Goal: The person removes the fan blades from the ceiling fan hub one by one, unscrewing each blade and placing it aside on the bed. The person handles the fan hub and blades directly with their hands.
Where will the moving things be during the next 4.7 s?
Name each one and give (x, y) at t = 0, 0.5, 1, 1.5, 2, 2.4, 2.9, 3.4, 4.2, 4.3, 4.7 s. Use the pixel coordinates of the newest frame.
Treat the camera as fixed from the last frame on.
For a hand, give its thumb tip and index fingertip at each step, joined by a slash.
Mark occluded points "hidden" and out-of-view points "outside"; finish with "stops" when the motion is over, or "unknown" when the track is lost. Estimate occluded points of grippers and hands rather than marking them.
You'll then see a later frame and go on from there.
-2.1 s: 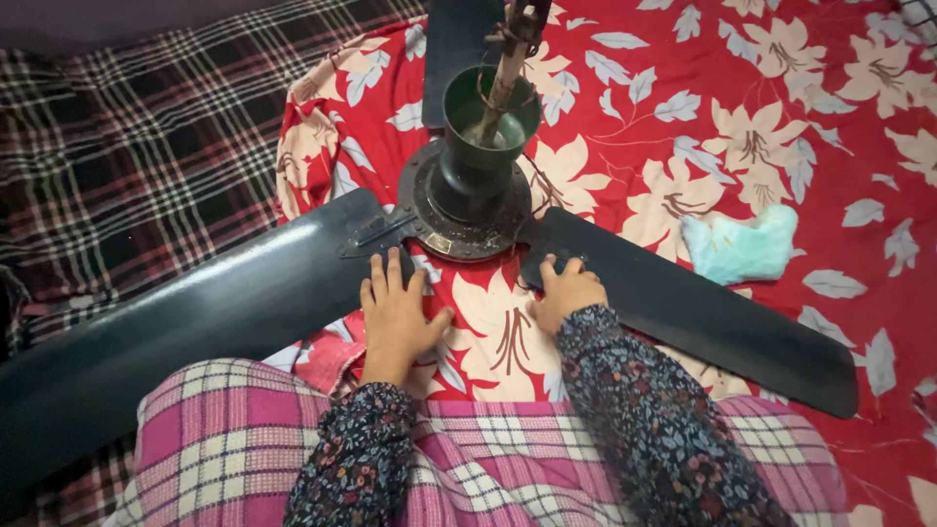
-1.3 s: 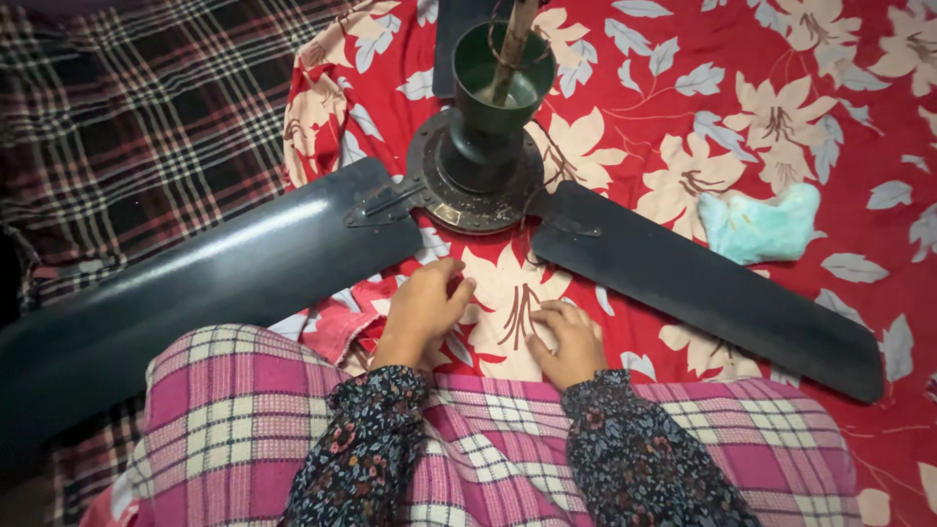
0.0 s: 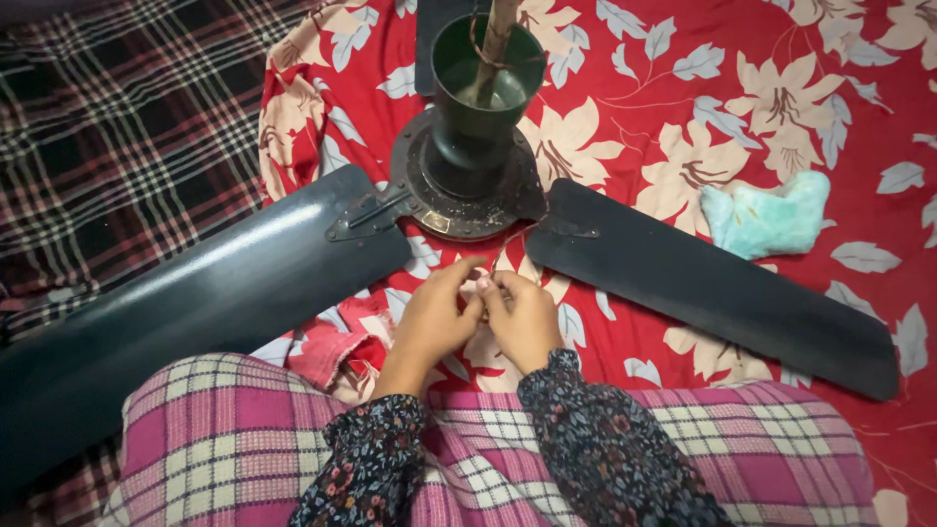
twisted power cord with beige plug: (490, 278) (647, 150) (685, 22) outside (733, 11) (822, 109) (512, 100) (275, 93) (317, 235) stops
left hand: (482, 291)/(480, 258) (451, 256)/(445, 232) (435, 6)/outside (490, 29)/(485, 50) (526, 72)/(518, 59) (517, 118)/(511, 128) (439, 140)/(420, 78) (261, 81)/(279, 61) (287, 217)/(239, 169) (309, 206)/(257, 157) (485, 234)/(490, 219)
right hand: (483, 281)/(484, 285) (627, 175)/(629, 183) outside unknown

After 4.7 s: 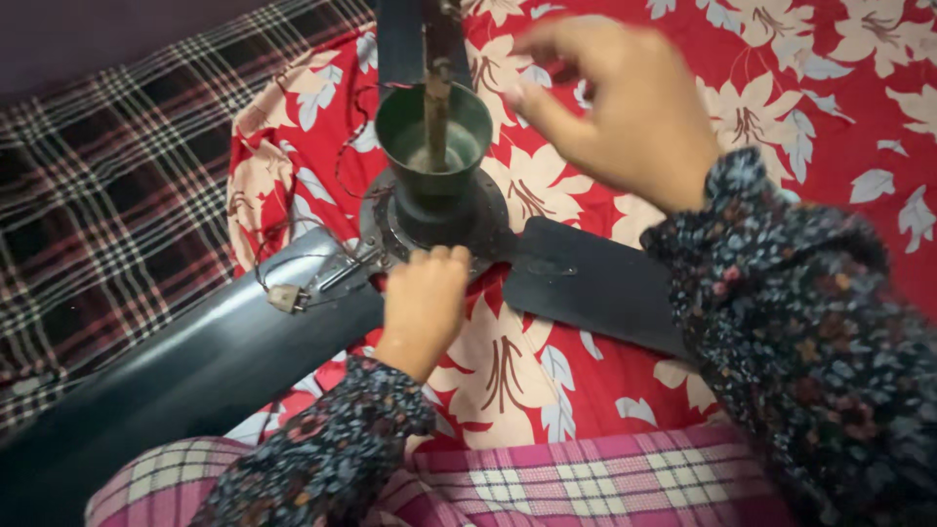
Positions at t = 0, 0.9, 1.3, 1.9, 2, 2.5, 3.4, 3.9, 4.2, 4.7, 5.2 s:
left hand: (448, 281)/(451, 265) (500, 254)/(499, 249) (502, 244)/(501, 247) (496, 254)/(497, 251) (493, 253)/(493, 250) (507, 263)/(493, 241) (518, 299)/(496, 253) (514, 299)/(489, 254) (515, 303)/(496, 255) (518, 298)/(491, 247) (521, 300)/(497, 254)
right hand: (516, 98)/(527, 49) (551, 270)/(547, 236) (553, 273)/(548, 237) (567, 295)/(557, 251) (567, 296)/(558, 251) (567, 298)/(558, 251) (525, 288)/(505, 253) stops

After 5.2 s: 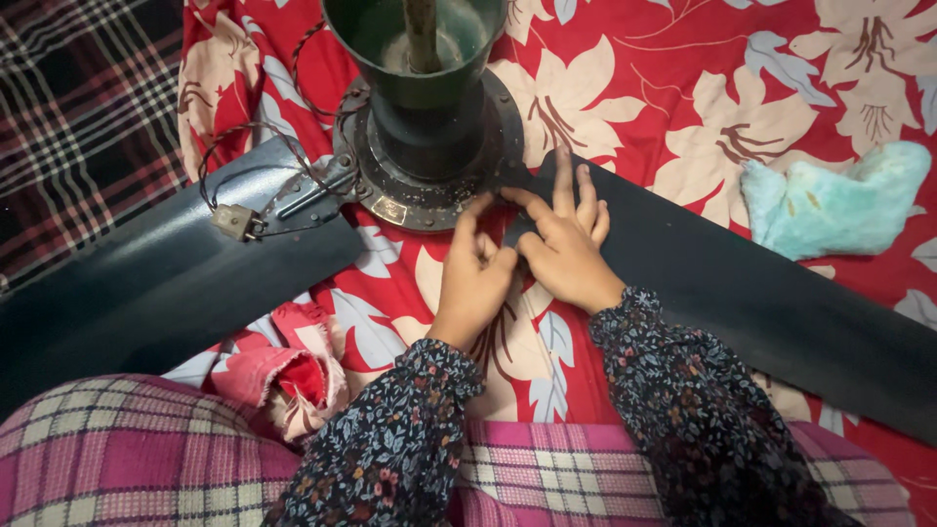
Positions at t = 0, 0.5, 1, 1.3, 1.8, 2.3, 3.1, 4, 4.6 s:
left hand: (510, 254)/(488, 194) (520, 246)/(505, 207) (516, 246)/(493, 195) (517, 243)/(484, 189) (516, 240)/(489, 195) (517, 243)/(484, 196) (517, 239)/(490, 199) (516, 239)/(500, 206) (461, 246)/(450, 210)
right hand: (526, 242)/(504, 196) (527, 239)/(506, 190) (526, 238)/(501, 191) (528, 234)/(506, 186) (529, 234)/(507, 190) (525, 234)/(508, 194) (524, 234)/(507, 192) (529, 231)/(504, 197) (560, 211)/(546, 169)

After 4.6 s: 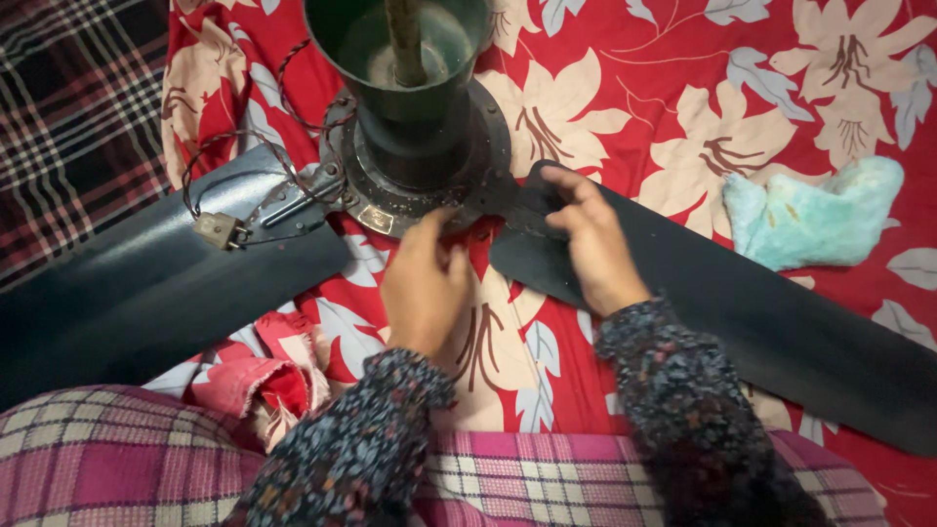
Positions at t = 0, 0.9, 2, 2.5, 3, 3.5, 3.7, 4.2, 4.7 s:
small dark screw: hidden hidden (438, 245) (585, 160) (609, 143) (612, 133) hidden hidden hidden
light turquoise cloth: (811, 217) (811, 217) (811, 217) (811, 217) (811, 217) (811, 217) (811, 217) (903, 242) (886, 217)
left hand: (456, 250)/(445, 213) (461, 272)/(456, 269) (401, 242)/(446, 252) (579, 146)/(583, 172) (619, 115)/(631, 142) (627, 103)/(633, 116) (641, 101)/(645, 105) (673, 193)/(643, 96) (683, 190)/(628, 84)
right hand: (555, 218)/(542, 175) (546, 227)/(531, 208) (492, 241)/(487, 241) (762, 140)/(747, 149) (715, 138)/(710, 140) (677, 158)/(677, 142) (661, 179)/(663, 165) (781, 155)/(786, 151) (697, 94)/(691, 87)

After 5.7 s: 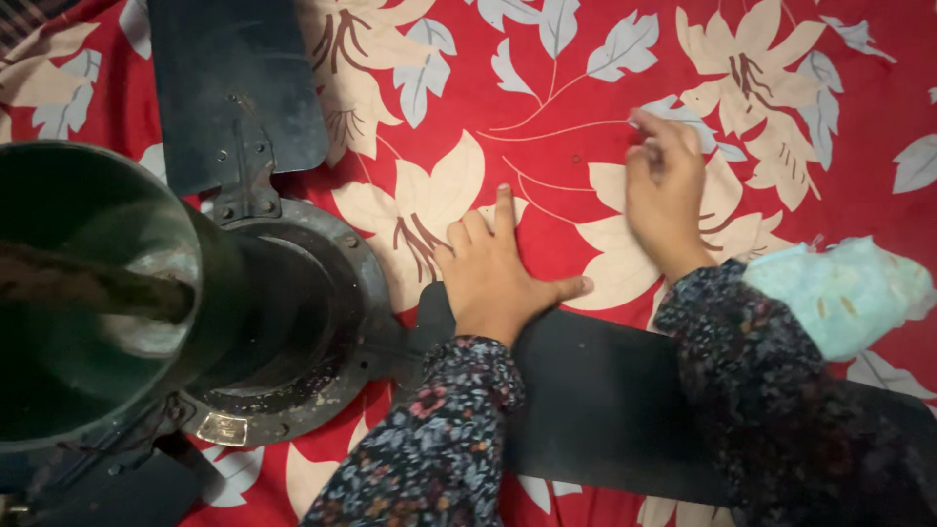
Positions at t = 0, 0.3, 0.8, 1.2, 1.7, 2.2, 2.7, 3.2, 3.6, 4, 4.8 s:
left hand: (579, 274)/(498, 186) (532, 149)/(541, 114) (570, 158)/(570, 68) (461, 349)/(450, 300) (320, 430)/(305, 410) (315, 433)/(280, 417) (365, 338)/(368, 339) (389, 304)/(382, 303) (383, 300)/(385, 308) (372, 315)/(364, 313) (375, 315)/(370, 315)
right hand: (641, 145)/(638, 118) (663, 168)/(677, 124) (659, 167)/(676, 123) (664, 160)/(674, 127) (443, 392)/(494, 296) (471, 415)/(517, 316) (466, 423)/(500, 323) (460, 397)/(479, 314) stops

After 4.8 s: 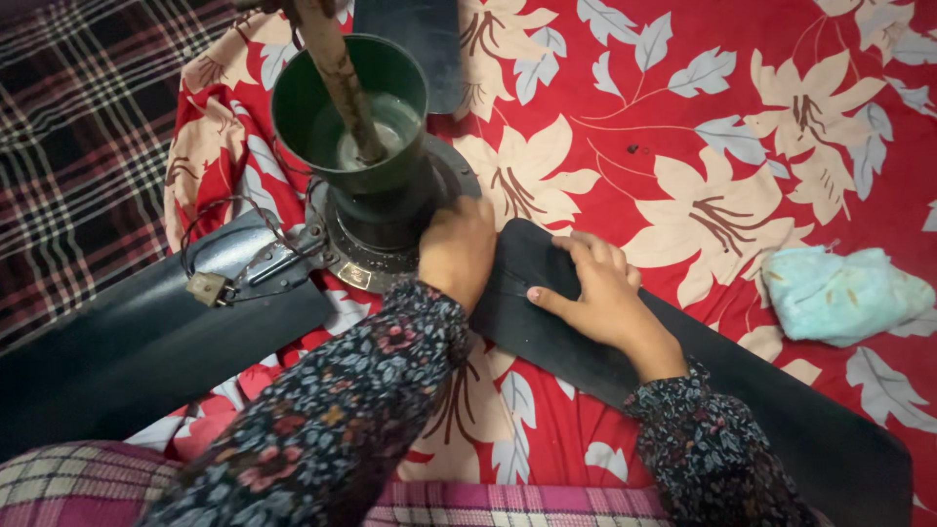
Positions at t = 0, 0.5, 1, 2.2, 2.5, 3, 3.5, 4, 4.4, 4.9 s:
left hand: (478, 226)/(472, 227) (474, 229)/(469, 227) (476, 220)/(473, 220) (469, 233)/(467, 232) (476, 234)/(471, 237) (474, 233)/(471, 235) (480, 233)/(473, 239) (475, 237)/(470, 235) (477, 234)/(467, 235) (510, 233)/(506, 264)
right hand: (532, 298)/(558, 243) (533, 297)/(559, 241) (534, 293)/(561, 239) (537, 288)/(560, 234) (542, 274)/(558, 224) (539, 268)/(550, 220) (534, 274)/(550, 223) (536, 274)/(550, 226) (537, 270)/(551, 219) (537, 268)/(541, 226)

